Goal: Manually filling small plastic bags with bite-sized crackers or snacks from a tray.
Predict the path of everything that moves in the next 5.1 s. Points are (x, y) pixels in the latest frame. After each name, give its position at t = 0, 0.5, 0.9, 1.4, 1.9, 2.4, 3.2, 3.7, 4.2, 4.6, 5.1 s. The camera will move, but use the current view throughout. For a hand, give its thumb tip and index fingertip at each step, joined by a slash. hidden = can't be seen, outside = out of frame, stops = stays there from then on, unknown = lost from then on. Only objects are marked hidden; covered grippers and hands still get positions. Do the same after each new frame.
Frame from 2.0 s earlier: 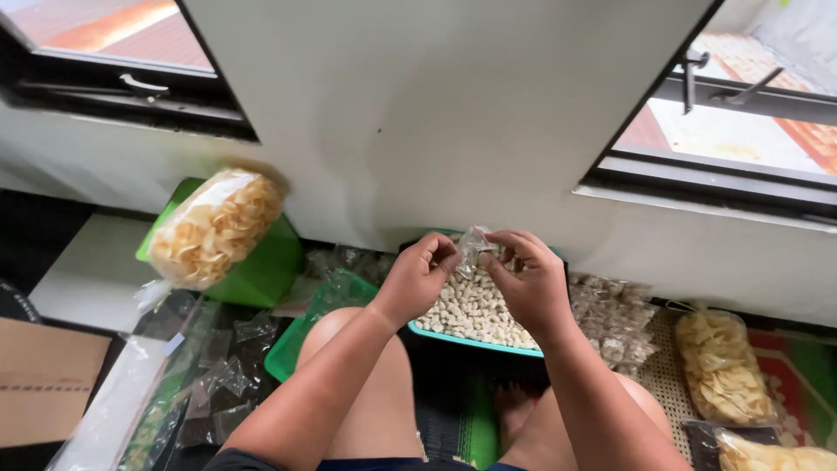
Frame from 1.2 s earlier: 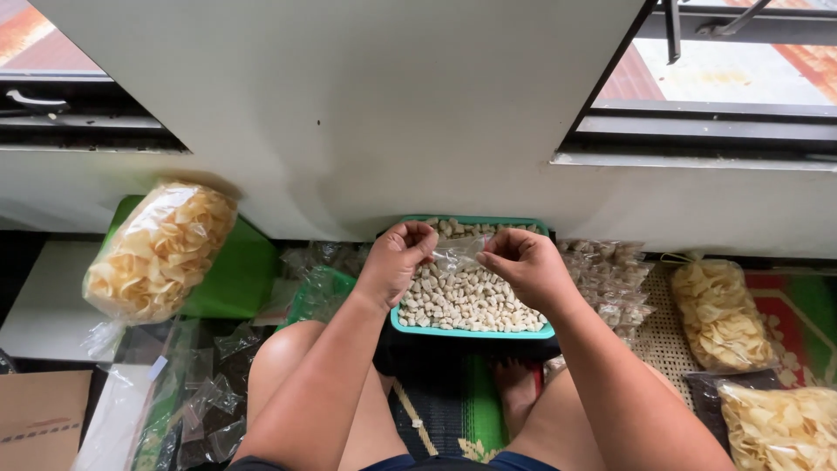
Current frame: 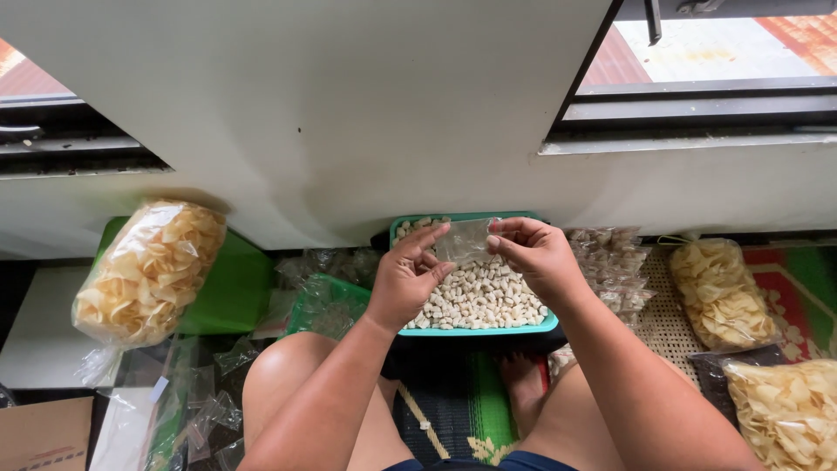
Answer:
small clear plastic bag: (464, 241) (455, 248) (450, 255) (463, 286) (430, 268) (421, 267) (417, 279) (437, 279) (423, 278) (396, 267) (391, 264)
left hand: (449, 261)/(444, 223) (438, 264)/(435, 224) (437, 269)/(433, 221) (464, 304)/(466, 262) (442, 283)/(434, 253) (434, 276)/(425, 261) (426, 294)/(419, 276) (441, 298)/(431, 285) (437, 295)/(414, 274) (407, 265)/(395, 258) (403, 266)/(391, 256)
right hand: (489, 239)/(490, 227) (504, 274)/(483, 232) (505, 282)/(481, 242) (472, 302)/(457, 271) (497, 276)/(492, 263) (478, 329)/(475, 327) (449, 277)/(454, 271) (432, 296)/(430, 291) (435, 283)/(417, 287) (435, 297)/(438, 291) (436, 303)/(440, 300)

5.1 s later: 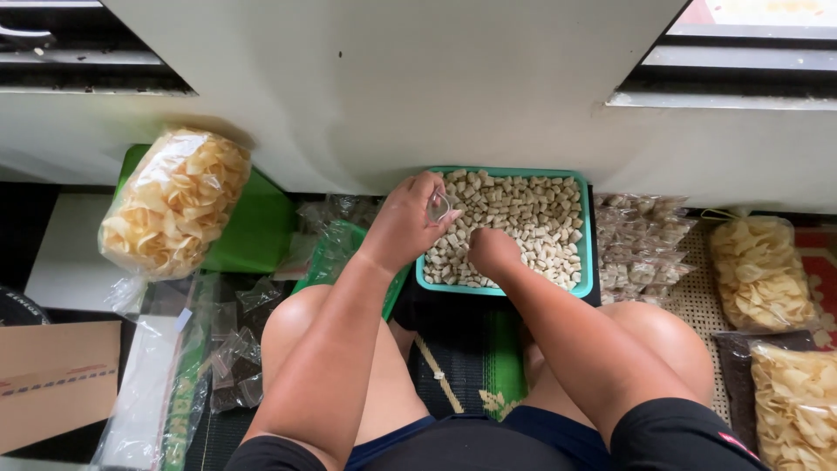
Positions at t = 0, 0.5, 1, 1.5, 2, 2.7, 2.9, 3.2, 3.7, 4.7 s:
small clear plastic bag: (439, 207) (459, 204) (489, 223) (464, 209) (428, 209) (428, 212) (439, 210) (462, 215) (488, 219) (433, 209)
small pale cracker: hidden hidden hidden hidden hidden (460, 223) (468, 199) (488, 201) hidden hidden
left hand: (453, 210)/(441, 198) (471, 213)/(459, 197) (494, 239)/(488, 223) (472, 222)/(461, 209) (439, 219)/(432, 204) (442, 224)/(426, 212) (450, 219)/(440, 209) (469, 226)/(458, 209) (488, 242)/(483, 219) (441, 220)/(429, 201)
right hand: (470, 254)/(474, 251) (486, 200)/(488, 190) (471, 235)/(472, 226) (467, 216)/(460, 220) (459, 238)/(453, 229) (459, 228)/(459, 220) (471, 207)/(472, 197) (489, 211)/(494, 197) (482, 232)/(487, 221) (460, 205)/(456, 196)

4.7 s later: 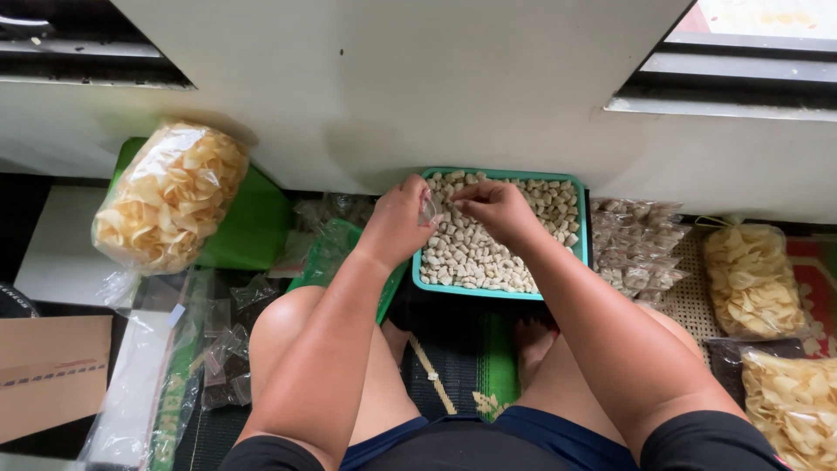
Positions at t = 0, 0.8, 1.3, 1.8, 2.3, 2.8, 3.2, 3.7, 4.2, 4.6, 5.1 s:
small clear plastic bag: (429, 209) (405, 211) (433, 212) (472, 231) (464, 228) (437, 217) (424, 213) (422, 210) (453, 213) (485, 212) (474, 208)
small pale cracker: hidden hidden hidden hidden hidden hidden hidden (455, 238) (485, 208) hidden hidden
left hand: (437, 221)/(425, 202) (409, 217)/(399, 203) (435, 224)/(430, 208) (477, 244)/(472, 234) (467, 252)/(459, 235) (441, 229)/(434, 215) (434, 220)/(423, 206) (435, 221)/(421, 202) (460, 227)/(451, 214) (485, 232)/(478, 218) (474, 224)/(470, 211)
right hand: (456, 206)/(453, 197) (436, 234)/(435, 230) (465, 211)/(468, 203) (470, 238)/(469, 233) (450, 247)/(455, 248) (456, 221)/(454, 215) (443, 248)/(438, 243) (457, 244)/(454, 235) (485, 209)/(486, 202) (481, 230)/(481, 222) (471, 226)/(468, 225)

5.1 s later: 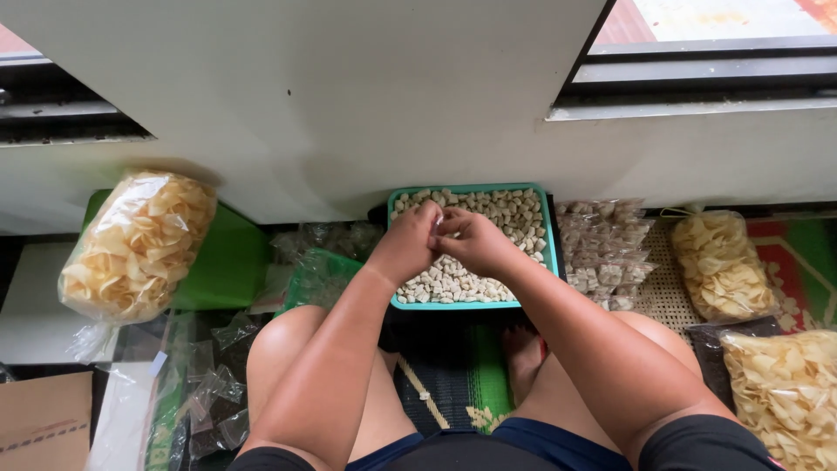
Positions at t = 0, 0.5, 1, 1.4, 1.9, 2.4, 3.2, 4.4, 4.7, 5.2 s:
small clear plastic bag: (437, 225) (392, 216) (371, 232) (374, 237) (375, 235) (371, 229) (450, 246) (428, 227) (418, 229) (396, 232)
left hand: (438, 240)/(434, 229) (404, 224)/(389, 216) (384, 237)/(366, 229) (387, 243)/(370, 235) (390, 243)/(370, 234) (384, 237)/(369, 227) (459, 265)/(444, 247) (439, 238)/(426, 222) (428, 235)/(415, 224) (405, 237)/(394, 232)
right hand: (434, 243)/(431, 242) (420, 230)/(420, 225) (389, 240)/(395, 233) (399, 243)/(396, 238) (401, 238)/(401, 241) (400, 228)/(404, 223) (453, 256)/(450, 246) (466, 236)/(465, 229) (450, 240)/(446, 234) (425, 238)/(430, 230)

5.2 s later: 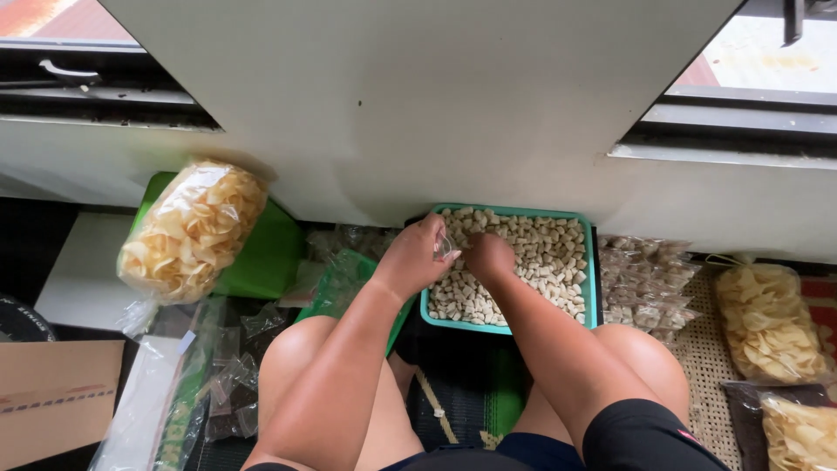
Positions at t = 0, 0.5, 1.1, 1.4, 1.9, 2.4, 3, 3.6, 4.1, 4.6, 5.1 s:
small clear plastic bag: (443, 245) (454, 249) (446, 246) (455, 249) (476, 256) (495, 262) (482, 260) (461, 252) (458, 260) (470, 264) (479, 276)
left hand: (452, 250)/(441, 244) (460, 252)/(452, 244) (451, 253)/(442, 246) (463, 255)/(453, 249) (484, 267)/(469, 249) (499, 290)/(492, 265) (492, 274)/(481, 259) (480, 274)/(463, 244) (458, 281)/(459, 245) (471, 286)/(466, 253) (472, 299)/(478, 266)
right hand: (463, 252)/(469, 245) (473, 259)/(475, 252) (461, 249)/(468, 241) (485, 252)/(485, 245) (491, 257)/(499, 246) (495, 268)/(497, 269) (494, 262)/(492, 255) (495, 272)/(496, 263) (482, 270)/(482, 267) (479, 259)/(485, 248) (493, 279)/(492, 271)

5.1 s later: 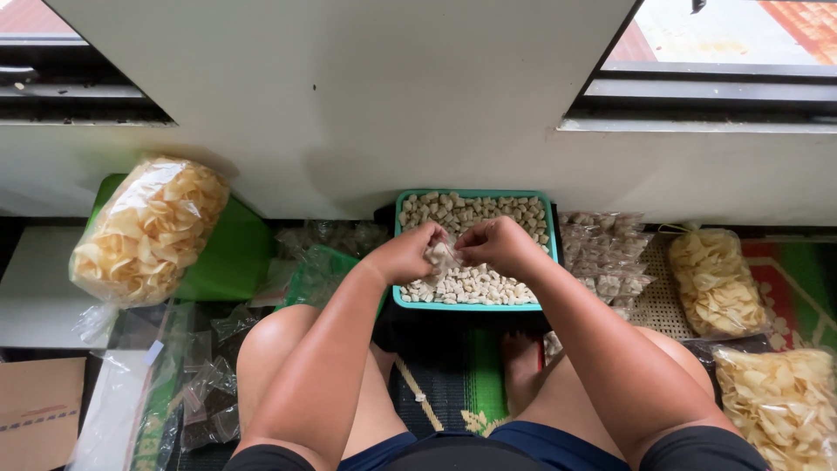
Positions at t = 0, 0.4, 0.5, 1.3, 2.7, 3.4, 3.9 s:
small clear plastic bag: (443, 255) (448, 253) (452, 252) (447, 244) (410, 230) (435, 239) (452, 244)
left hand: (439, 277)/(442, 246) (456, 267)/(454, 247) (452, 262)/(452, 242) (453, 248)/(452, 243) (414, 231)/(412, 227) (450, 239)/(446, 232) (456, 234)/(454, 231)
right hand: (457, 256)/(456, 249) (475, 258)/(465, 256) (474, 254)/(466, 247) (469, 251)/(461, 247) (441, 206)/(447, 209) (446, 233)/(448, 227) (459, 237)/(462, 231)

